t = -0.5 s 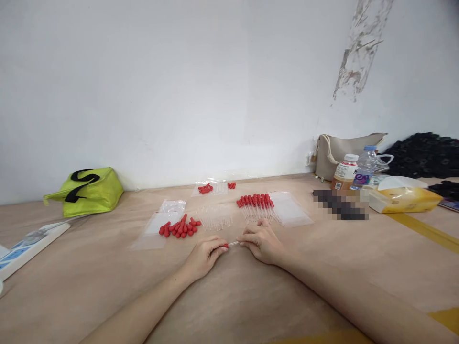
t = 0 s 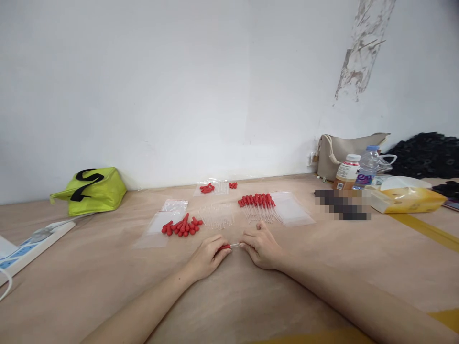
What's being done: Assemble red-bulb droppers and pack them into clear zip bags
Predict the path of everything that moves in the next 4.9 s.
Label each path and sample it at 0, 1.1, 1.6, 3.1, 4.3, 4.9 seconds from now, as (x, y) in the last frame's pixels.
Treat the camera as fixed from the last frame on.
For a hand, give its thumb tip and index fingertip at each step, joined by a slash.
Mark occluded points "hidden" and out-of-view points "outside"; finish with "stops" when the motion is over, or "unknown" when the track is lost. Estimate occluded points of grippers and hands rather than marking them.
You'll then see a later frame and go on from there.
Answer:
red rubber bulb: (226, 247) (240, 201) (240, 203) hidden hidden hidden
clear dropper tube: (236, 246) (244, 211) (243, 213) hidden hidden hidden
clear dropper tube: hidden hidden hidden (258, 218) (241, 234) (237, 239)
left hand: (230, 248)/(230, 254) (223, 244)/(224, 245) (223, 243)/(225, 245) unknown
right hand: (243, 243)/(243, 248) (243, 205)/(246, 213) (243, 208)/(250, 212) (263, 222)/(257, 216) (251, 237)/(244, 236) (248, 242)/(239, 240)

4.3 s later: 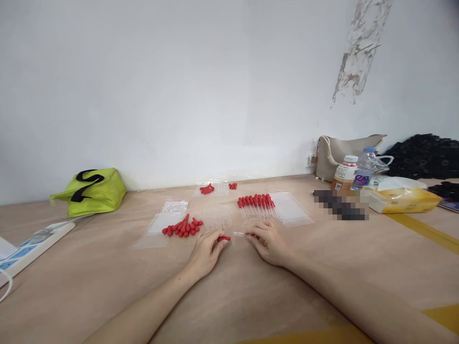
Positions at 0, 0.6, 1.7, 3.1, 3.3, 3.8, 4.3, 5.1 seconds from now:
red rubber bulb: (224, 239) (226, 239) (225, 249) (247, 197) (245, 198) hidden hidden hidden
clear dropper tube: (241, 234) (237, 239) (237, 248) (251, 206) (249, 208) hidden hidden hidden
left hand: (228, 240)/(228, 241) (229, 240)/(232, 247) (232, 250)/(231, 254) (225, 247)/(226, 246) (225, 247)/(226, 246) (224, 248)/(227, 246) (174, 219)/(171, 223) (165, 223)/(164, 226)
right hand: (251, 237)/(244, 236) (248, 242)/(239, 240) (243, 246)/(246, 253) (249, 205)/(252, 209) (247, 205)/(251, 209) (236, 210)/(238, 212) (233, 214)/(232, 215) (259, 224)/(259, 224)

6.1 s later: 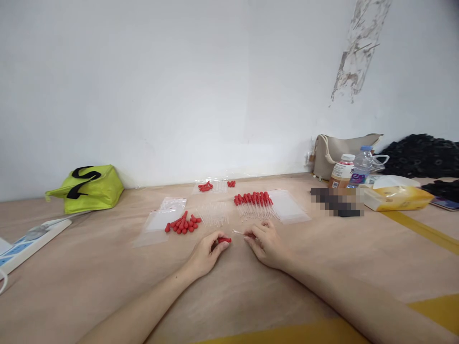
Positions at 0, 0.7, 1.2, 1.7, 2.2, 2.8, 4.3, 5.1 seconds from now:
red rubber bulb: (224, 240) (226, 243) (227, 246) (225, 245) (246, 193) (243, 198) hidden hidden
clear dropper tube: (240, 233) (237, 243) (237, 244) (234, 246) (251, 204) (246, 208) hidden hidden
red rubber bulb: hidden hidden hidden hidden hidden hidden (206, 217) (226, 235)
clear dropper tube: hidden hidden hidden hidden hidden hidden (248, 217) (238, 235)
left hand: (228, 242)/(230, 242) (229, 243)/(232, 247) (230, 247)/(232, 251) (226, 246)/(230, 248) (225, 248)/(231, 249) (225, 247)/(231, 247) (204, 221)/(209, 218) (229, 238)/(233, 237)
right hand: (248, 238)/(246, 239) (246, 241)/(242, 245) (246, 243)/(242, 246) (241, 247)/(242, 248) (251, 201)/(252, 208) (244, 203)/(249, 209) (256, 224)/(249, 220) (248, 238)/(240, 237)

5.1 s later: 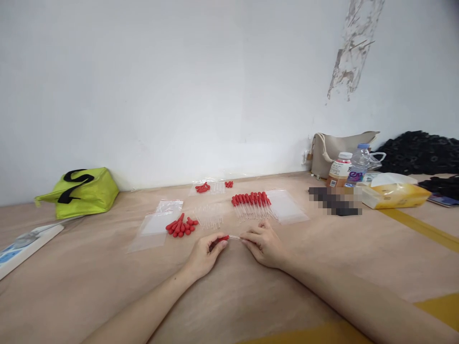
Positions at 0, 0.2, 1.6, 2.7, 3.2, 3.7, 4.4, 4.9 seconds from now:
red rubber bulb: (224, 238) (224, 240) (243, 211) hidden hidden hidden hidden hidden
clear dropper tube: (236, 238) (235, 239) (252, 221) hidden hidden hidden hidden hidden
red rubber bulb: hidden hidden hidden hidden (170, 217) (184, 203) (218, 243) (221, 250)
clear dropper tube: hidden hidden hidden hidden hidden (226, 200) (230, 242) (232, 248)
left hand: (227, 241)/(231, 240) (226, 242)/(231, 243) (220, 241)/(224, 236) (206, 228)/(205, 233) (177, 215)/(172, 223) (189, 208)/(184, 212) (222, 246)/(226, 246) (224, 249)/(228, 254)
right hand: (246, 240)/(238, 239) (245, 240)/(236, 239) (251, 222)/(251, 230) (223, 209)/(226, 210) (221, 211)/(224, 208) (233, 207)/(230, 208) (239, 244)/(234, 244) (241, 246)/(236, 249)

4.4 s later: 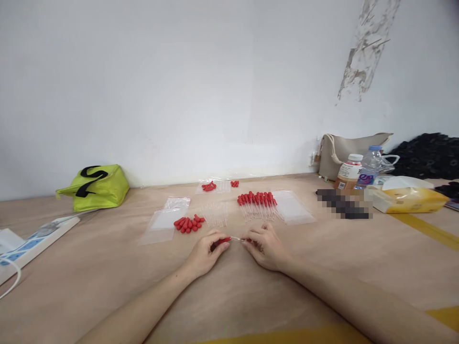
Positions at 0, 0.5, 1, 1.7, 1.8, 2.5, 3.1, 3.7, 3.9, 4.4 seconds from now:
red rubber bulb: (224, 240) (228, 246) (228, 248) (225, 247) (225, 250) (224, 239) (225, 246) (240, 201) (235, 200) (236, 201)
clear dropper tube: (237, 239) (238, 245) (238, 246) (237, 247) (238, 249) (232, 240) (237, 246) (245, 211) (238, 210) (238, 210)
left hand: (228, 242)/(232, 242) (230, 246)/(234, 250) (231, 249)/(235, 254) (231, 249)/(233, 252) (232, 253)/(233, 254) (226, 241)/(228, 242) (230, 246)/(230, 249) (225, 245)/(226, 247) stops
right hand: (246, 242)/(241, 242) (247, 244)/(241, 246) (246, 246)/(244, 250) (245, 245)/(245, 252) (243, 248)/(245, 256) (242, 243)/(239, 247) (245, 243)/(251, 254) (247, 208)/(249, 216) (238, 209)/(239, 214) (237, 208)/(240, 212)

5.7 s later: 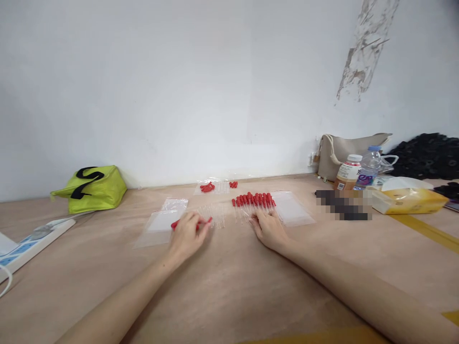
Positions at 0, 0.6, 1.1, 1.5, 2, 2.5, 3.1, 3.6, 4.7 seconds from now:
red rubber bulb: (208, 221) (219, 239) (219, 238) (221, 246) (223, 250) (221, 246) (234, 198) hidden hidden
clear dropper tube: (249, 215) (233, 236) (230, 238) (232, 244) (235, 248) (232, 246) (237, 207) hidden hidden
pile of red rubber bulbs: (176, 225) (176, 225) (176, 225) (176, 225) (176, 225) (176, 225) (176, 225) (185, 225) (205, 217)
left hand: (207, 224)/(204, 227) (223, 241)/(224, 242) (221, 239)/(224, 242) (225, 245)/(226, 250) (227, 251)/(228, 254) (221, 248)/(225, 244) (225, 259)/(234, 245) (205, 233)/(202, 219) (213, 221)/(216, 215)
right hand: (253, 219)/(252, 220) (241, 239)/(238, 239) (239, 243)/(237, 245) (240, 242)/(236, 244) (239, 247)/(241, 252) (241, 248)/(245, 250) (238, 208)/(240, 213) (230, 210)/(234, 213) (245, 229)/(248, 230)

